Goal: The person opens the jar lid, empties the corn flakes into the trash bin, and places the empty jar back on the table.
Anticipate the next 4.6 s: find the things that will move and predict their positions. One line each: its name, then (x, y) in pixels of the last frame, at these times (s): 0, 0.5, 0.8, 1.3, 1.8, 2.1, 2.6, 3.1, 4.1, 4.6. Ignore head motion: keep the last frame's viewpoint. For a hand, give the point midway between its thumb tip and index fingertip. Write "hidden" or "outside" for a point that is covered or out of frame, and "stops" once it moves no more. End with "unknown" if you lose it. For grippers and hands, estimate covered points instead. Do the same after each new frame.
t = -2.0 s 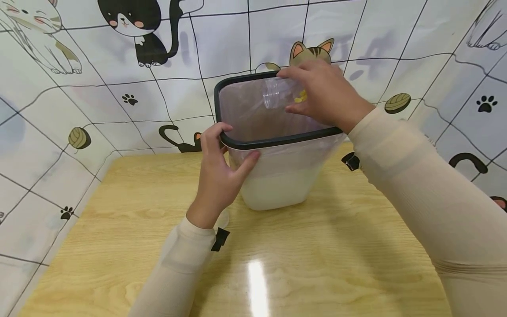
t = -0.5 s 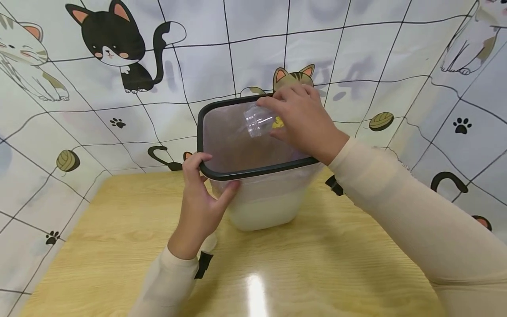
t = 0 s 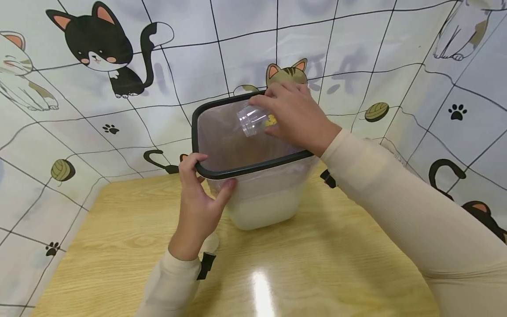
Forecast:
yellow corn flakes: (272, 120) (267, 120) (267, 123) (264, 127) (264, 126) (264, 127) stops

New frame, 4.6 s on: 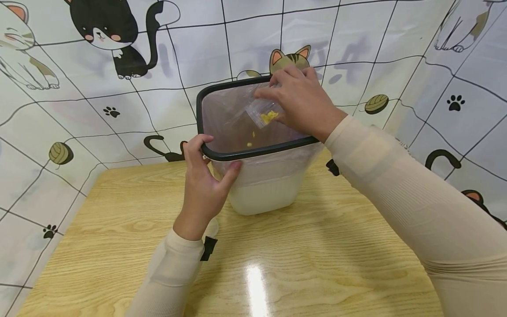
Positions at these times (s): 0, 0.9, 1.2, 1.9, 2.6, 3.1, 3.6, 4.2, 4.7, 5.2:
clear plastic jar: (271, 103) (272, 102) (271, 101) (272, 99) (273, 96) (271, 97) (271, 97) (272, 93) (282, 83) (288, 81)
yellow corn flakes: (269, 116) (270, 116) (269, 114) (271, 113) (271, 114) (270, 115) (269, 117) (269, 117) (282, 106) (291, 104)
right hand: (269, 109) (271, 107) (271, 104) (271, 102) (271, 100) (270, 98) (269, 97) (271, 95) (284, 88) (295, 85)

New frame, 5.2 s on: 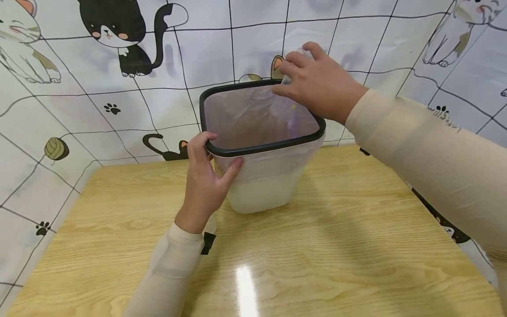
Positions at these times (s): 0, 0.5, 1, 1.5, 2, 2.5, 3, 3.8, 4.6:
clear plastic jar: (292, 86) (301, 86) (297, 89) (299, 89) (301, 87) (302, 86) (299, 89) (310, 82) (354, 147)
yellow corn flakes: (293, 107) (306, 108) (296, 113) hidden hidden hidden hidden hidden hidden
right hand: (297, 90) (306, 92) (304, 93) (306, 94) (305, 94) (305, 92) (306, 94) (310, 83) (345, 140)

